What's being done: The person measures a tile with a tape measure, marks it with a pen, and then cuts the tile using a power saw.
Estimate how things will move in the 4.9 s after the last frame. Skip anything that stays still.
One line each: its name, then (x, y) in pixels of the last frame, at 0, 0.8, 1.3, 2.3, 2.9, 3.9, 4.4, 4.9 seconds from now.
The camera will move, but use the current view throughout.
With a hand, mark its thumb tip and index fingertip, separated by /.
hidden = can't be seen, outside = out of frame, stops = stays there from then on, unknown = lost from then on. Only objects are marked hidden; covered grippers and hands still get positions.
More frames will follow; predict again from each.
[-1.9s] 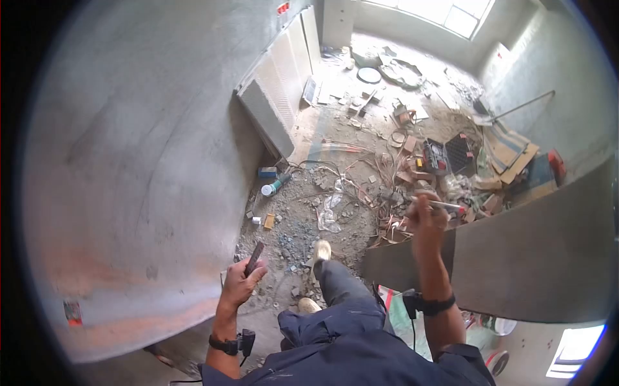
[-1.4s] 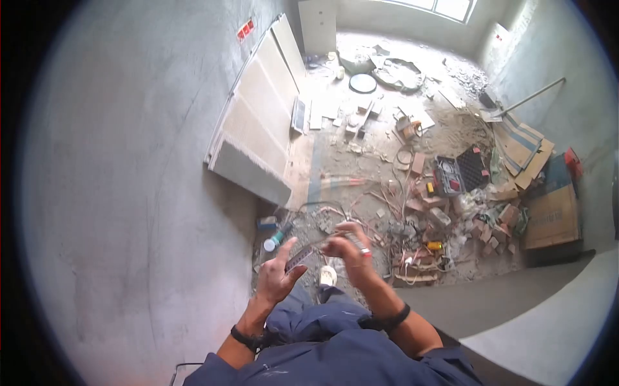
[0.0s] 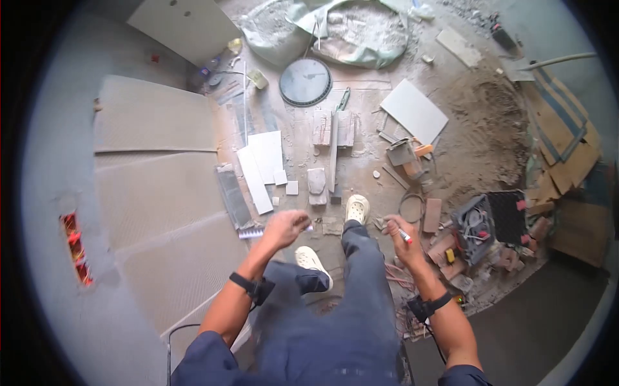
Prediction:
short tape measure strip: (266, 232) (310, 106) (310, 103) (308, 104) (309, 105) (310, 115) (311, 128) (310, 142)
white marker pen with red end: (403, 234) (362, 111) (355, 108) (351, 108) (349, 110) (347, 121) (346, 135) (345, 150)
left hand: (309, 223)/(305, 221) (336, 104)/(333, 105) (337, 103)/(334, 105) (337, 105)/(335, 105) (337, 105)/(332, 107) (335, 115)/(332, 115) (334, 128)/(333, 128) (334, 142)/(332, 142)
right hand: (388, 223)/(386, 220) (350, 109)/(352, 109) (345, 106)/(347, 107) (342, 106)/(343, 106) (340, 108)/(342, 106) (340, 117)/(342, 115) (339, 131)/(341, 129) (339, 146)/(340, 143)

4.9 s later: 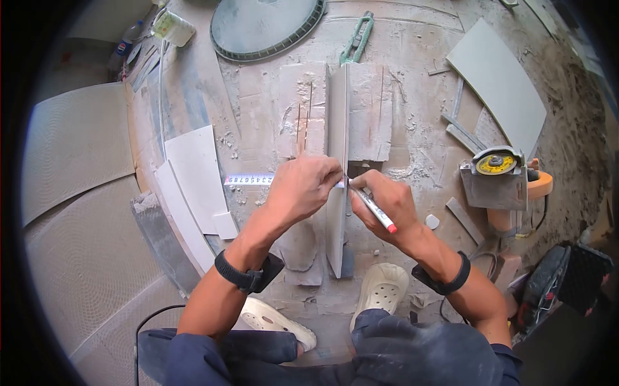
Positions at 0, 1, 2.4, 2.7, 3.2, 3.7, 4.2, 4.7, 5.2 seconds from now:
short tape measure strip: (269, 179) (279, 255) (158, 226) (172, 257) (158, 230) (84, 222) (167, 239) (205, 231) (224, 209)
white marker pen with red end: (374, 209) (367, 285) (385, 199) (235, 172) (214, 189) (195, 334) (359, 277) (347, 226) (345, 223)
long white tile strip: (338, 159) (338, 159) (348, 201) (246, 173) (211, 191) (194, 125) stops
long white tile strip: (181, 217) (181, 217) (181, 217) (153, 242) (134, 255) (184, 232) (338, 201) (331, 175) (332, 163)
left hand: (337, 175)/(333, 174) (334, 257)/(329, 256) (156, 228)/(160, 233) (186, 222)/(172, 220) (164, 230)/(162, 234) (134, 255)/(133, 252) (242, 228)/(227, 198) (254, 190)/(249, 196) (278, 167)/(278, 171)
right hand: (353, 196)/(358, 186) (353, 273)/(352, 265) (355, 181)/(377, 191) (221, 177)/(234, 170) (205, 192)/(213, 189) (176, 321)/(169, 277) (348, 263)/(363, 262) (339, 211)/(352, 213) (335, 210)/(351, 208)

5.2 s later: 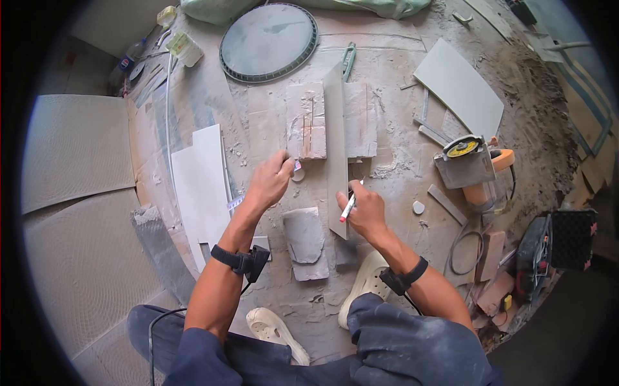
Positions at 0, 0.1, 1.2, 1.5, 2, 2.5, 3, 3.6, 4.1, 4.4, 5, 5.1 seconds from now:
short tape measure strip: (240, 200) (244, 188) (275, 71) (275, 66) (274, 66) (273, 65) (274, 65) (275, 67) (275, 83) (277, 92) (279, 118) (279, 120)
white marker pen with red end: (348, 207) (348, 205) (391, 102) (392, 82) (378, 68) (372, 72) (369, 72) (364, 75) (367, 93) (368, 103) (371, 130) (371, 133)
left hand: (291, 158)/(289, 165) (300, 148)/(294, 154) (339, 64)/(330, 68) (338, 63)/(329, 66) (339, 62)/(329, 65) (339, 61)/(329, 64) (338, 61)/(329, 64) (337, 63)/(328, 66) (338, 77)/(330, 79) (339, 86)/(332, 88) (339, 110)/(333, 112) (339, 113)/(333, 114)
right hand: (339, 196)/(351, 194) (338, 194)/(351, 193) (373, 83)/(372, 87) (375, 62)/(366, 69) (367, 49)/(355, 66) (353, 60)/(351, 62) (351, 61)/(349, 62) (348, 64)/(348, 65) (350, 79)/(350, 81) (350, 89)/(351, 91) (352, 117)/(354, 116) (351, 120)/(353, 118)

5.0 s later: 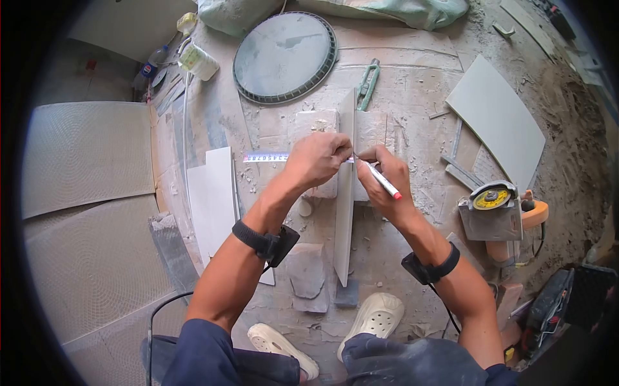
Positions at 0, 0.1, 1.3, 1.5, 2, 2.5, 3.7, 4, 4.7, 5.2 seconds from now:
short tape measure strip: (280, 157) (280, 160) (282, 233) (282, 247) (283, 276) (285, 291) (167, 297) (170, 299) (171, 266) (173, 304)
white marker pen with red end: (382, 180) (382, 184) (373, 257) (370, 272) (365, 301) (360, 317) (272, 245) (230, 224) (229, 230) (266, 279)
long white tile strip: (345, 190) (345, 190) (345, 190) (345, 190) (345, 190) (345, 190) (252, 224) (224, 219) (227, 214) (227, 214)
left hand: (349, 151)/(343, 152) (348, 154)/(343, 154) (345, 225)/(340, 223) (343, 242)/(339, 239) (341, 273)/(337, 270) (339, 292)/(336, 288) (174, 267)/(167, 266) stops
right hand: (360, 164)/(364, 161) (360, 167)/(364, 163) (355, 243)/(360, 235) (353, 258)/(358, 251) (349, 288)/(353, 281) (347, 307)/(351, 301) (254, 246)/(261, 240) (222, 231)/(227, 233) (225, 237)/(235, 224) (256, 281)/(258, 267)

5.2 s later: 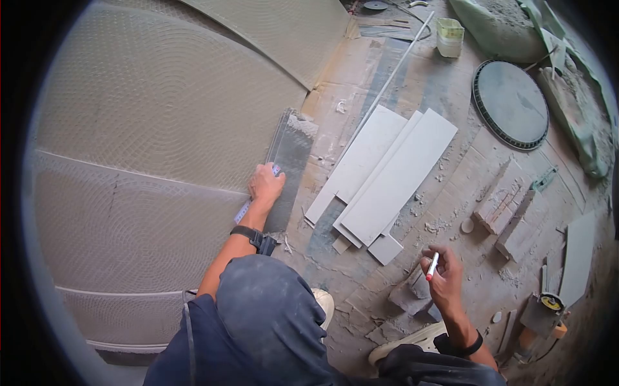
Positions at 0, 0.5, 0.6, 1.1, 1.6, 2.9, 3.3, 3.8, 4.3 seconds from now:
short tape measure strip: (246, 207) (272, 166) (276, 167) (271, 161) (277, 162) (463, 189) (489, 179) (519, 141) (525, 135)
white marker pen with red end: (432, 265) (441, 276) (446, 279) (442, 288) (432, 279) (504, 263) (509, 274) (557, 268) (571, 208)
long white tile strip with gray back: (289, 171) (289, 171) (290, 170) (289, 172) (288, 179) (508, 230) stops
left hand: (282, 174)/(272, 167) (283, 171)/(275, 165) (281, 173)/(273, 167) (277, 167)/(271, 161) (282, 163)/(274, 164) (516, 195)/(501, 196) (530, 197)/(523, 193) (554, 174)/(547, 169) (554, 172)/(548, 168)
right hand: (421, 261)/(430, 250) (430, 271)/(438, 257) (438, 273)/(445, 259) (434, 281)/(440, 269) (425, 274)/(427, 265) (506, 253)/(510, 250) (507, 261)/(521, 253) (562, 256)/(563, 242) (572, 191)/(562, 191)

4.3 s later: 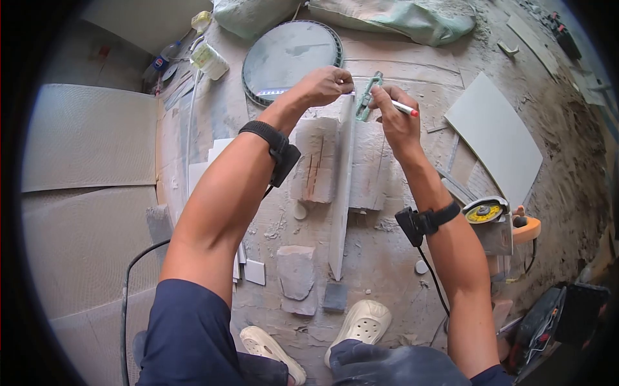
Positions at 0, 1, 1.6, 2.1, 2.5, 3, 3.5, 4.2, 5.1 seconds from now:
short tape measure strip: (280, 92) (284, 90) (285, 106) (286, 138) (282, 169) (279, 213) (279, 258) (229, 262) (155, 271)
white marker pen with red end: (399, 105) (379, 99) (377, 117) (377, 157) (374, 192) (368, 243) (360, 290) (365, 273) (256, 210)
long white tile strip with gray back: (342, 186) (342, 186) (342, 186) (342, 186) (342, 186) (342, 186) (342, 186) (342, 186) (245, 219)
left hand: (353, 88)/(345, 90) (354, 88)/(347, 91) (352, 102)/(343, 106) (349, 135)/(343, 135) (345, 167)/(344, 165) (339, 212)/(336, 210) (336, 260)/(333, 257) (283, 258)/(282, 251) (165, 254)/(158, 252)
right hand: (376, 87)/(372, 98) (362, 92)/(362, 90) (361, 107)/(363, 106) (360, 144)/(361, 141) (357, 181)/(358, 176) (351, 232)/(354, 222) (346, 279)/(349, 269) (344, 259)/(358, 251) (243, 209)/(249, 209)

